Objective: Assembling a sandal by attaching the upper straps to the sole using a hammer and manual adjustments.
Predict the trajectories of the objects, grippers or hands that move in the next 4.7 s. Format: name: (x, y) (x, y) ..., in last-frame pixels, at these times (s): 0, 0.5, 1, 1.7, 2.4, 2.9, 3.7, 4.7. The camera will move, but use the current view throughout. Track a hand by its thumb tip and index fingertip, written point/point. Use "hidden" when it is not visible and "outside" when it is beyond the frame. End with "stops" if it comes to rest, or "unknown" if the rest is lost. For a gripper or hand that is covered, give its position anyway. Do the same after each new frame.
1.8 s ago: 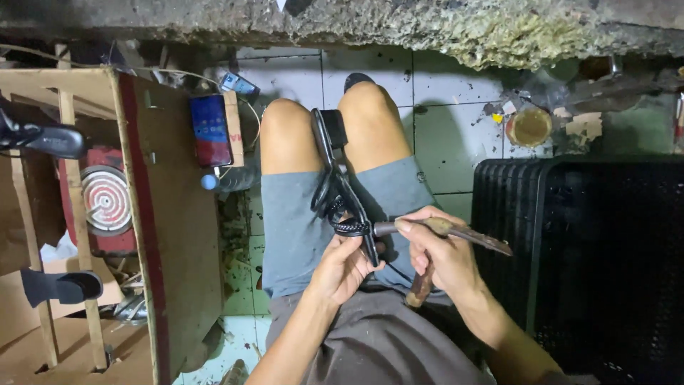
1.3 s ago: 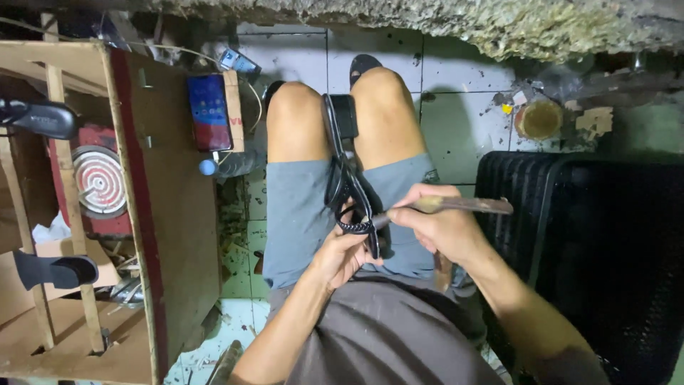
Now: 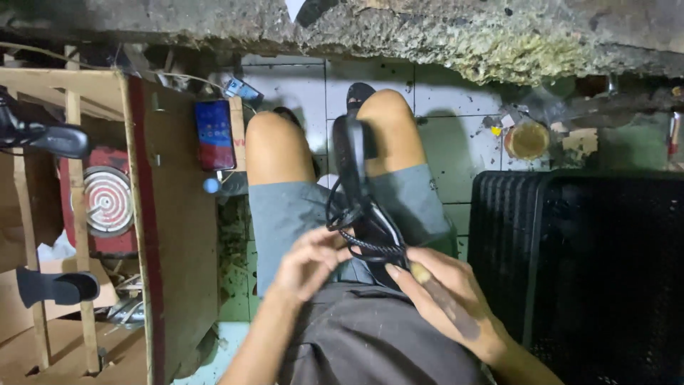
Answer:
black strappy heeled sandal: (361, 203) (355, 247) (356, 242) (360, 245) (323, 233) (300, 134) (347, 224) (397, 253)
wooden-handled cobbler's hammer: (438, 294) (449, 275) (408, 239) (412, 211) (443, 105) outside stops
left hand: (328, 257)/(334, 231) (347, 238)/(356, 199) (347, 231)/(355, 195) (345, 231)/(351, 201) (265, 179)/(275, 206) (294, 151)/(314, 148) (336, 220)/(332, 221) (385, 244)/(383, 228)
right hand: (392, 271)/(395, 262) (395, 271)/(392, 268) (368, 221)/(372, 216) (366, 214)/(368, 212) unknown

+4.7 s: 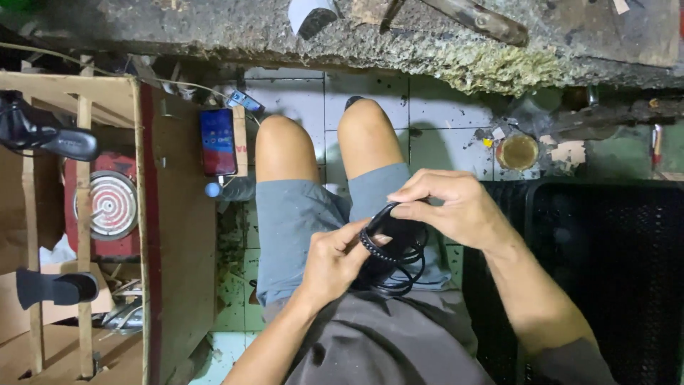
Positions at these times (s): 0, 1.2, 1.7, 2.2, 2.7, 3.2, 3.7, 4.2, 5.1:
black strappy heeled sandal: (393, 246) (339, 216) (330, 217) (332, 213) (376, 214) (356, 213) (356, 220) stops
white sticker sheet: (310, 13) (310, 13) (310, 13) (310, 13) (310, 13) (310, 13) (310, 13) (304, 139) (310, 186)
left hand: (382, 240)/(380, 224) (319, 245)/(320, 198) (314, 226)/(316, 213) (311, 222)/(309, 217) (356, 240)/(357, 258) (368, 264)/(374, 252) (368, 243)/(365, 246) (305, 197)/(277, 162) (333, 197)/(325, 201)
right hand: (394, 212)/(393, 199) (375, 198)/(372, 192) (355, 206)/(355, 202) (352, 201)/(350, 194) (374, 146)/(372, 153) (363, 161)/(354, 108) (325, 176)/(293, 129) (330, 146)/(325, 130) (341, 185)/(335, 186)

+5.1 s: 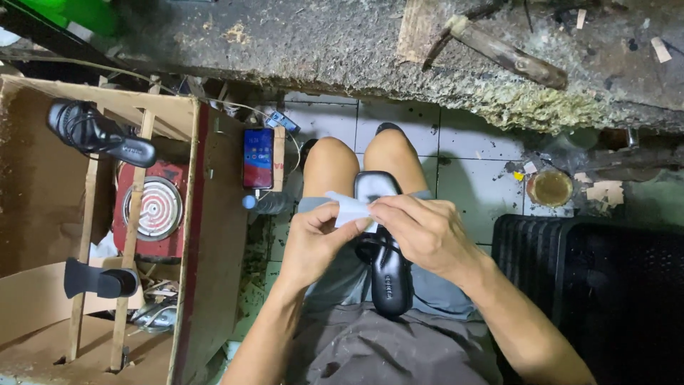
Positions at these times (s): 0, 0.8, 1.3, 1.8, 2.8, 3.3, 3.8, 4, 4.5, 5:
white sticker sheet: (351, 210) (363, 180) (382, 164) (379, 165) (378, 166) (366, 54) (384, 31) stops
tiny size sticker: hidden hidden hidden hidden hidden (415, 163) (416, 170) (399, 182) (390, 206) (375, 221)
left hand: (369, 221)/(361, 224) (384, 190)/(376, 199) (390, 181)/(391, 177) (388, 181)/(390, 185) (391, 180)/(388, 193) (363, 82)/(342, 50) (412, 183)/(416, 167) (396, 191)/(397, 176) (384, 214)/(387, 199) (370, 226)/(372, 222)
right hand: (379, 211)/(373, 211) (389, 187)/(381, 184) (413, 165)/(404, 149) (405, 172)/(397, 172) (405, 177)/(396, 170) (426, 164)/(416, 161) (425, 172)/(420, 159) (413, 186)/(404, 171) (397, 211)/(388, 203) (386, 226)/(384, 200)

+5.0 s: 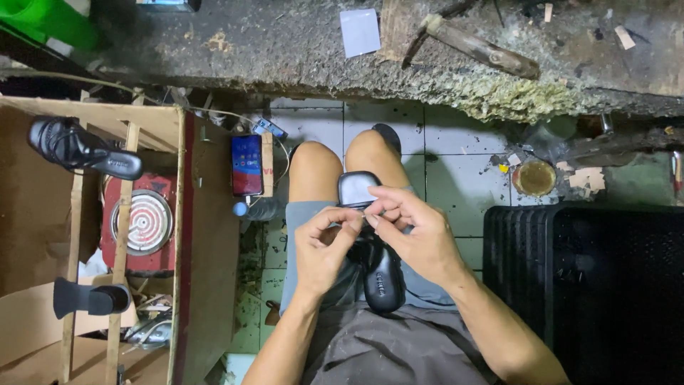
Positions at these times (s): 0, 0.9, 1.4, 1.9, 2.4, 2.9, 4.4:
black strappy heeled sandal: (372, 246) (362, 240) (364, 238) (364, 238) (364, 240) (362, 240) (345, 209)
tiny size sticker: (363, 216) (383, 253) (370, 261) (370, 261) (372, 261) hidden hidden
left hand: (360, 221)/(361, 217) (358, 277)/(361, 256) (366, 273)/(367, 262) (368, 265)/(370, 258) (367, 268)/(370, 257) (361, 257)/(363, 260) (342, 228)/(323, 200)
right hand: (375, 220)/(371, 194) (394, 259)/(392, 235) (377, 264)/(372, 248) (376, 262)/(371, 247) (383, 255)/(383, 236) (384, 253)/(381, 244) (355, 211)/(371, 191)

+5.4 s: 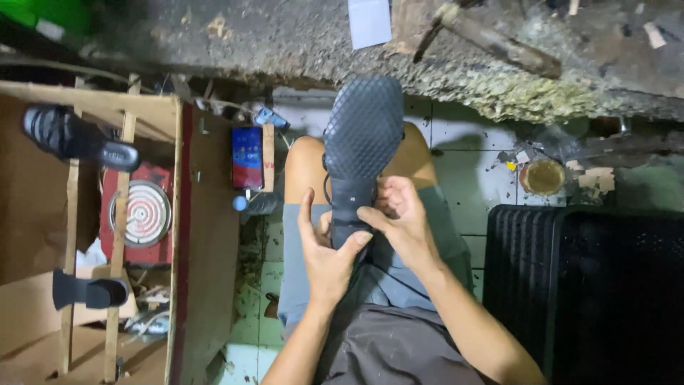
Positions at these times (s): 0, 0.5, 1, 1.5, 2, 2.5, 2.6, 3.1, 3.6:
black strappy heeled sandal: (358, 171) (373, 182) (381, 218) (376, 242) (371, 252) (385, 256) (386, 258) (391, 254) (357, 189)
tiny size sticker: (353, 199) (366, 223) (379, 248) (377, 263) (376, 279) (384, 279) (385, 281) (387, 282) (374, 214)
left hand: (370, 234)/(307, 191) (383, 246)/(315, 206) (361, 233)/(348, 210) (366, 250)/(360, 249) (345, 230)/(330, 209) (363, 229)/(364, 223) (366, 229)/(367, 222) (380, 241)/(378, 235) (346, 220)/(327, 204)
right hand: (359, 211)/(378, 179) (368, 203)/(372, 207) (374, 224)/(372, 213) (374, 233)/(375, 233) (371, 239)/(376, 237) (385, 243)/(392, 235) (385, 239)/(392, 235) (406, 212)/(410, 231) (382, 247)/(381, 213)

